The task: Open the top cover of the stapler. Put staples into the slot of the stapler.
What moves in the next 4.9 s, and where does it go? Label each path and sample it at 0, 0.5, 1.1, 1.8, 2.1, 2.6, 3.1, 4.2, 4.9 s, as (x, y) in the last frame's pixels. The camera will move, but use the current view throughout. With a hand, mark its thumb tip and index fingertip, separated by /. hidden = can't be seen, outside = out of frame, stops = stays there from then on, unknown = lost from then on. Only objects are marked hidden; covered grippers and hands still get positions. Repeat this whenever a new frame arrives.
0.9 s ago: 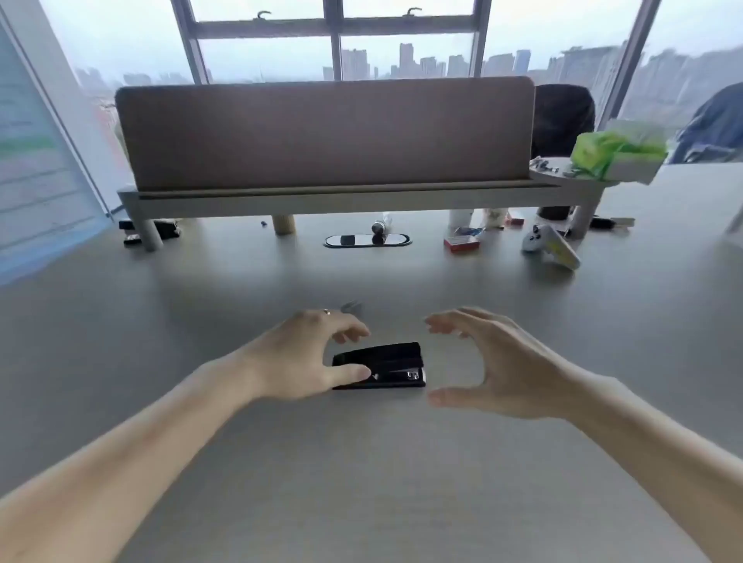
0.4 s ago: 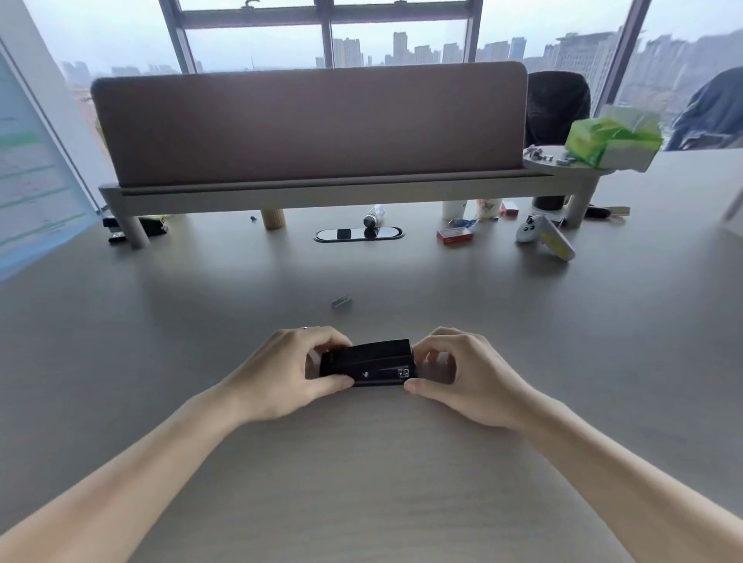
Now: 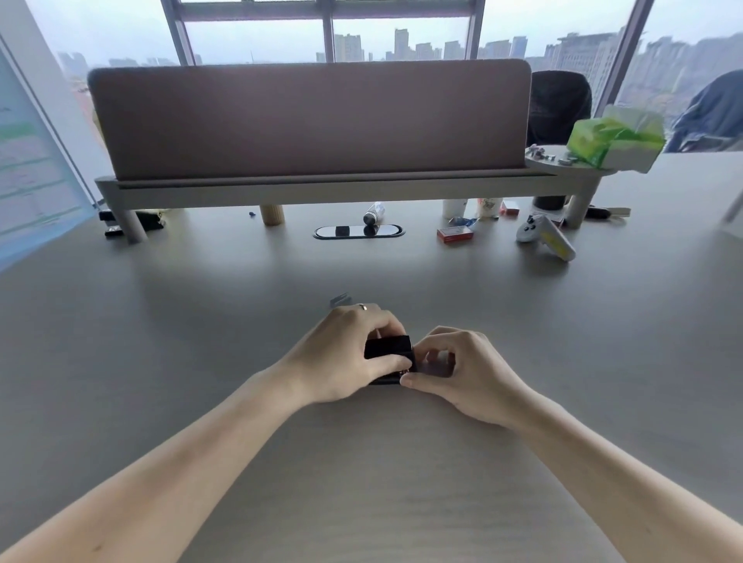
black stapler: (383, 360) (354, 368) (350, 369) (358, 370) (358, 370) (358, 370) (358, 370) (361, 374) (364, 375)
strip of silver staples: (340, 300) (340, 300) (340, 300) (340, 300) (344, 297) (375, 327) (381, 328) (376, 351) (382, 355)
left hand: (411, 360)/(404, 344) (284, 322)/(285, 309) (296, 372)/(301, 347) (331, 299)/(319, 294) (338, 298)/(336, 289) (370, 332)/(365, 319) (365, 304)/(361, 310) (368, 354)/(364, 350) (370, 356)/(371, 355)
right hand: (402, 380)/(409, 370) (403, 379)/(409, 367) (403, 379)/(407, 369) (436, 334)/(425, 329) (431, 344)/(425, 330) (386, 306)/(390, 326) (388, 318)/(394, 325) (406, 364)/(405, 362) (408, 365)/(408, 361)

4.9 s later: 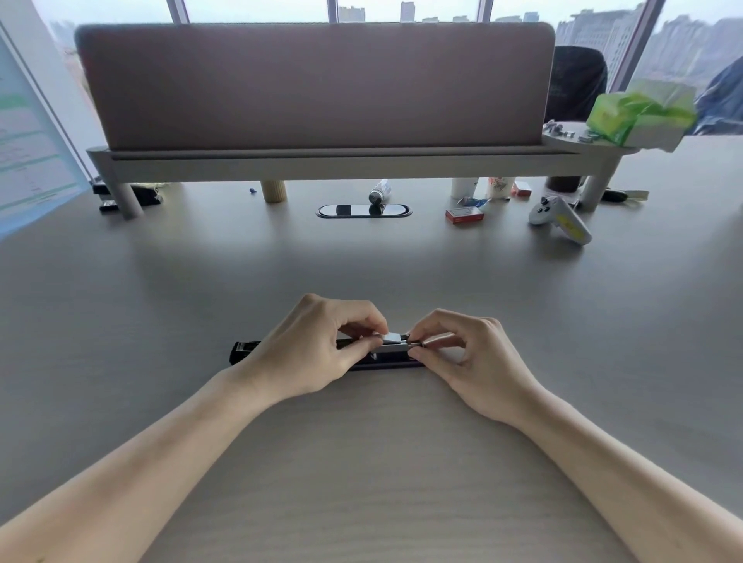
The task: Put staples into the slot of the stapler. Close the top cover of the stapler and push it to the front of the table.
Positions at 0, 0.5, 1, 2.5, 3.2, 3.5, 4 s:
black stapler: (371, 359) (374, 357) (375, 355) (380, 345) (380, 351) (375, 347) (335, 303)
left hand: (378, 339)/(380, 338) (380, 341)/(384, 339) (371, 353)/(368, 343) (394, 345)/(387, 334) (413, 320)/(360, 347) (376, 354)/(360, 325) (323, 325)/(301, 311)
right hand: (417, 349)/(418, 345) (417, 348)/(418, 345) (417, 349)/(418, 344) (404, 371)/(410, 350) (403, 369)/(409, 351) (405, 370)/(410, 326) (414, 381)/(409, 312)

